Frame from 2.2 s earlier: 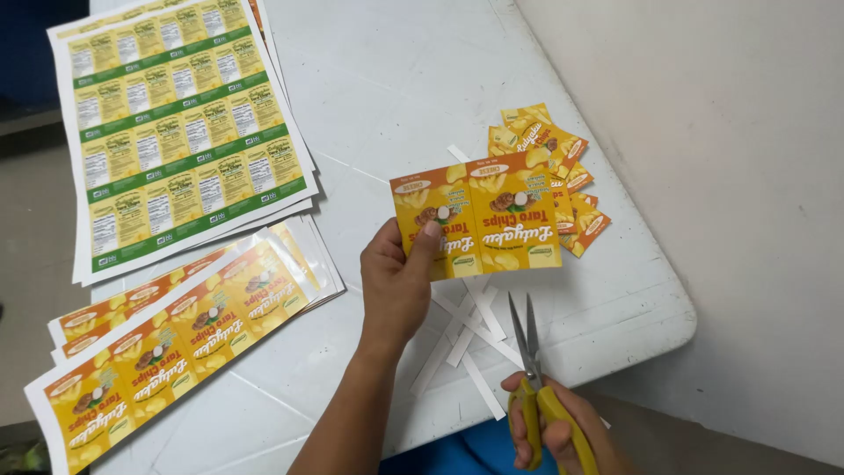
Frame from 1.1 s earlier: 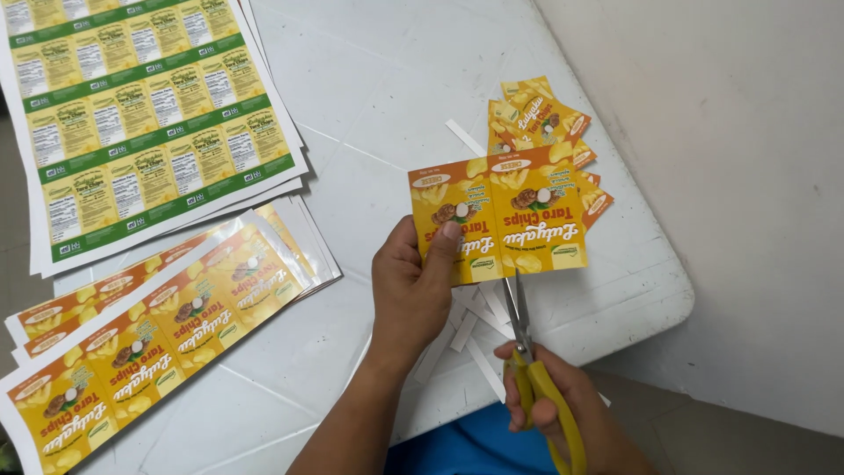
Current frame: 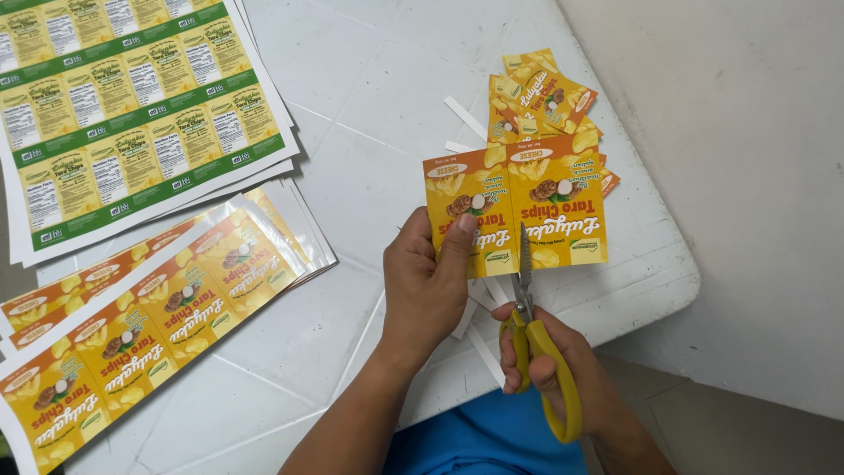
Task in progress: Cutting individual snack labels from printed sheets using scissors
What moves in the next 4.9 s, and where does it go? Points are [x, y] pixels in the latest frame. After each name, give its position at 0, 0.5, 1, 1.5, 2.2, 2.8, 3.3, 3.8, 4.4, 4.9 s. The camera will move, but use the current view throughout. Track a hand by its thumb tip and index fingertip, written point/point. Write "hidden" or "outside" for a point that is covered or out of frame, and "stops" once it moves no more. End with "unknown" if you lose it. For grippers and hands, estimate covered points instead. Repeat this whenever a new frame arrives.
yellow-handled scissors: [527, 321] [528, 319] [529, 320] [527, 319] [527, 320] [529, 320] [538, 306] [534, 304] [543, 298] [541, 299]
yellow taro chips label piece: [514, 208] [514, 208] [515, 208] [515, 208] [515, 208] [519, 207] [532, 220] [531, 219] [538, 231] [495, 235]
left hand: [472, 219]/[476, 212] [470, 219]/[477, 205] [473, 219]/[477, 210] [474, 221]/[479, 208] [475, 221]/[482, 206] [476, 222]/[482, 212] [488, 229]/[496, 218] [486, 228]/[494, 217] [497, 233]/[503, 228] [496, 234]/[502, 229]
right hand: [544, 365]/[491, 319] [543, 363]/[491, 317] [541, 362]/[491, 318] [535, 361]/[492, 321] [533, 363]/[495, 323] [525, 364]/[498, 325] [543, 349]/[499, 310] [534, 345]/[500, 310] [546, 335]/[515, 324] [533, 328]/[505, 297]

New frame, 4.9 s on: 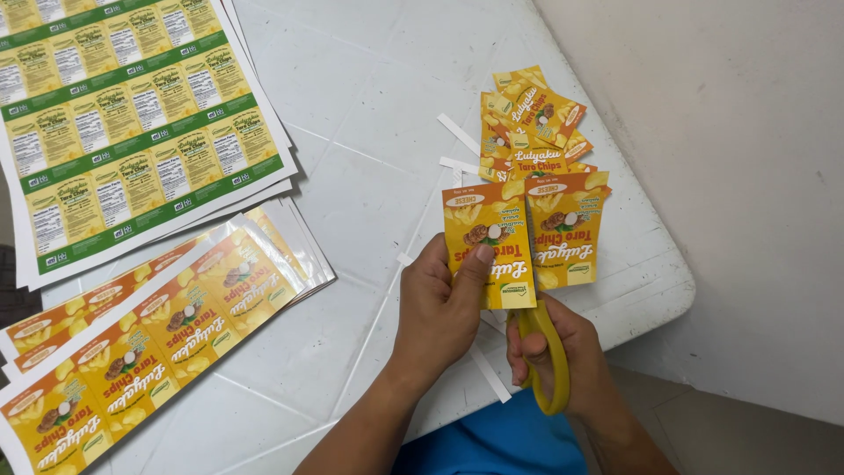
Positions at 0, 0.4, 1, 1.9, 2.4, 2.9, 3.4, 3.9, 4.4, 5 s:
yellow-handled scissors: [535, 309] [541, 301] [530, 288] [645, 266] [647, 268] [642, 262] [586, 277] [671, 260] [624, 325] [565, 340]
yellow taro chips label piece: [489, 247] [491, 248] [446, 219] [567, 116] stops
single yellow taro chips label: [566, 231] [562, 227] [550, 133] [550, 133] [550, 133] [550, 133] [550, 133] hidden hidden hidden
long strip of yellow labels: [149, 350] [149, 350] [149, 350] [149, 350] [161, 321] [211, 331] [423, 299] [455, 284] [438, 201] [363, 237]
left hand: [488, 247]/[495, 241] [491, 250]/[499, 242] [439, 214]/[453, 222] [353, 220]/[331, 188] [219, 281]/[194, 250] [180, 252]/[196, 232] [480, 263]/[496, 252] [333, 291]/[378, 264] [420, 250]/[427, 234] [409, 273]/[406, 247]
right hand: [528, 339]/[501, 308] [537, 326]/[506, 311] [535, 291]/[505, 314] [649, 281]/[604, 261] [644, 279]/[607, 263] [633, 273]/[604, 260] [542, 318]/[558, 275] [612, 273]/[625, 247] [647, 364]/[575, 318] [583, 389]/[522, 325]

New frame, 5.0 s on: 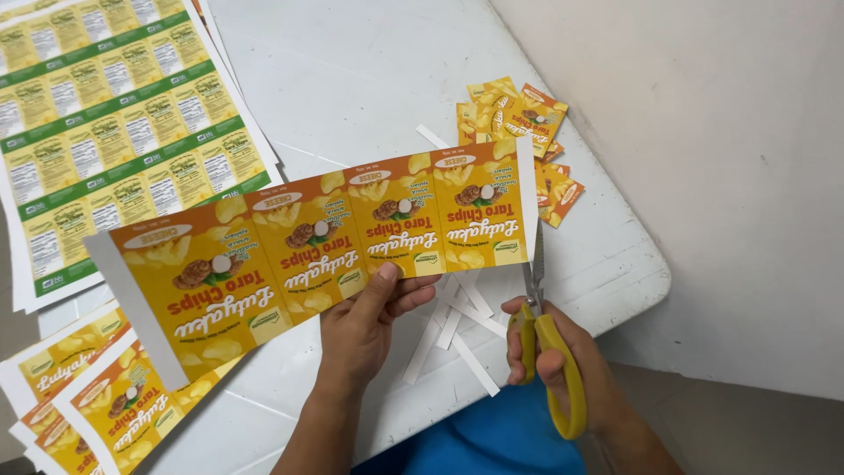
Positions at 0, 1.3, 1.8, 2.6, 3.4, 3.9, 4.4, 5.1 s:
long strip of yellow labels: [346, 237] [354, 244] [349, 241] [350, 244] [354, 247] stops
left hand: [390, 267]/[387, 245] [390, 272]/[394, 251] [391, 272]/[395, 254] [393, 274]/[394, 253] [398, 278]/[398, 260] [390, 273]/[369, 243] stops
right hand: [556, 361]/[502, 312] [551, 362]/[500, 312] [549, 360]/[498, 312] [545, 358]/[501, 319] [538, 354]/[505, 316] [545, 353]/[504, 315] [543, 349]/[506, 313] [533, 345]/[508, 314]

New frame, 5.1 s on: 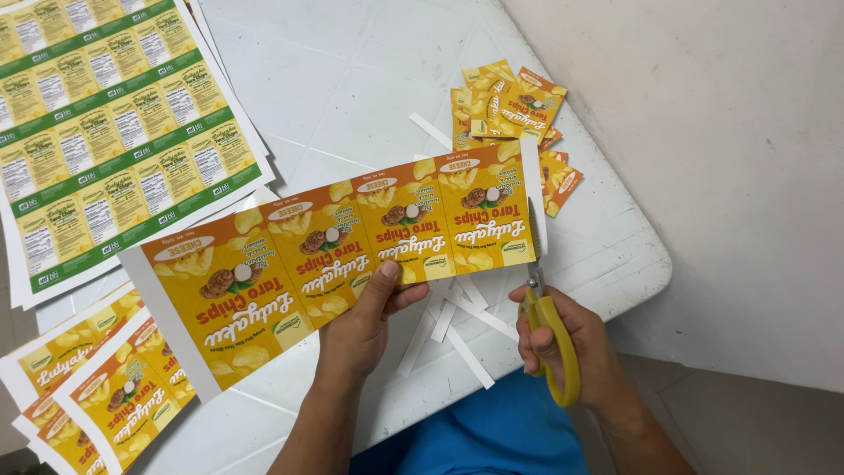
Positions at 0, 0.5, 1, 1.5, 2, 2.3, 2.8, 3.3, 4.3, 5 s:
yellow-handled scissors: [539, 297] [540, 296] [545, 285] [545, 284] [545, 284] [551, 283] [552, 276] [553, 274] [498, 296] [500, 335]
long strip of yellow labels: [356, 244] [357, 243] [363, 246] [364, 249] [364, 249] [370, 250] [370, 250] [370, 251] [316, 237] [381, 234]
thin white paper offcut: hidden hidden hidden hidden hidden [552, 213] [554, 214] [554, 214] hidden [446, 368]
left hand: [391, 265]/[371, 236] [392, 265]/[367, 233] [394, 267]/[377, 238] [396, 269]/[373, 236] [395, 270]/[372, 236] [400, 273]/[385, 242] [400, 274]/[388, 240] [401, 273]/[389, 246] [356, 258]/[325, 225] [413, 251]/[411, 237]
right hand: [533, 333]/[508, 303] [525, 332]/[509, 304] [544, 324]/[503, 290] [539, 319]/[506, 288] [530, 320]/[506, 288] [548, 319]/[515, 304] [543, 303]/[516, 285] [538, 303]/[515, 282] [539, 282]/[459, 311] [514, 371]/[467, 329]

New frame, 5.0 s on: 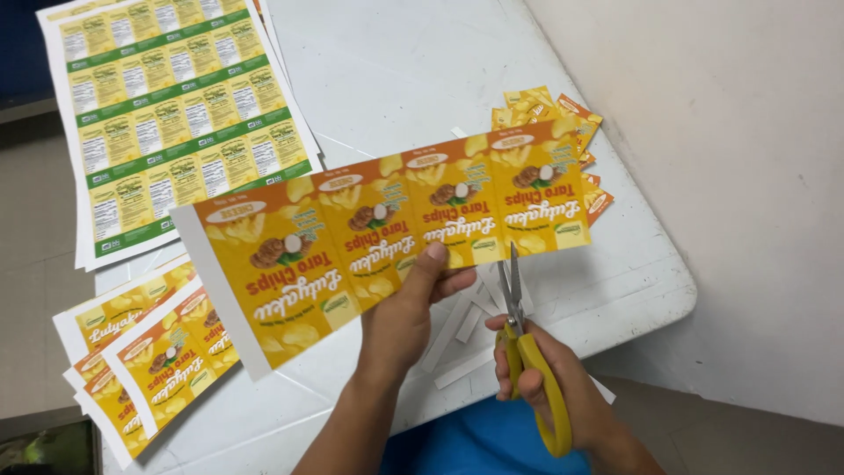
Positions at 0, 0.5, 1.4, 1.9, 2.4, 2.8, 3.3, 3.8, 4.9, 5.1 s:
yellow-handled scissors: [520, 338] [522, 317] [521, 318] [523, 318] stops
long strip of yellow labels: [406, 224] [413, 232] [412, 237] [412, 236] [412, 236] [411, 236] [410, 236] [419, 237] [419, 241] [424, 245]
left hand: [438, 244]/[436, 230] [444, 253]/[440, 234] [444, 258]/[441, 238] [442, 258]/[441, 239] [443, 257]/[440, 237] [444, 258]/[441, 238] [445, 257]/[439, 237] [445, 265]/[453, 253] [447, 269]/[456, 258] [448, 273]/[458, 265]
right hand: [533, 376]/[485, 329] [535, 359]/[481, 312] [536, 361]/[482, 312] [539, 364]/[483, 312] [535, 360]/[484, 314] [529, 359]/[486, 318] [517, 355]/[487, 318] [529, 357]/[490, 318] [516, 349]/[490, 314] [528, 353]/[488, 314]

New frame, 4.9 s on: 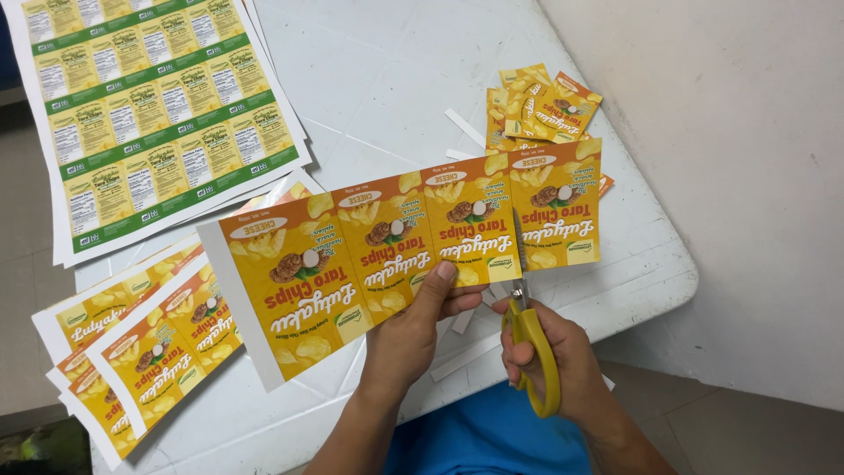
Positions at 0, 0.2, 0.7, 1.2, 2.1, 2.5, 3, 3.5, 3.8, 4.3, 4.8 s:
yellow-handled scissors: [524, 310] [524, 308] [531, 299] [530, 300] [541, 301] [545, 292] [538, 258] [563, 231] [610, 215] [526, 312] [533, 296]
long strip of yellow labels: [422, 237] [427, 242] [433, 252] [433, 254] [440, 265] [399, 267] [411, 220] [421, 224] [469, 202] [438, 176] [473, 198]
single yellow taro chips label: hidden hidden hidden hidden hidden [568, 220] [560, 205] [607, 166] stops
left hand: [449, 265]/[458, 255] [449, 270]/[460, 262] [458, 278]/[469, 271] [459, 278]/[468, 270] [463, 290]/[471, 279] [467, 277]/[473, 266] [471, 238]/[478, 243] [480, 245]/[473, 248] [471, 235]/[473, 241] [455, 215]/[469, 213] [481, 237]/[497, 235]
right hand: [516, 345]/[490, 311] [528, 349]/[488, 310] [530, 344]/[498, 323] [523, 341]/[494, 308] [531, 336]/[510, 330] [538, 316]/[511, 319] [523, 248]/[511, 286] [511, 254]/[529, 242] [553, 238]/[570, 222] [538, 347]/[487, 315] [550, 332]/[498, 304]

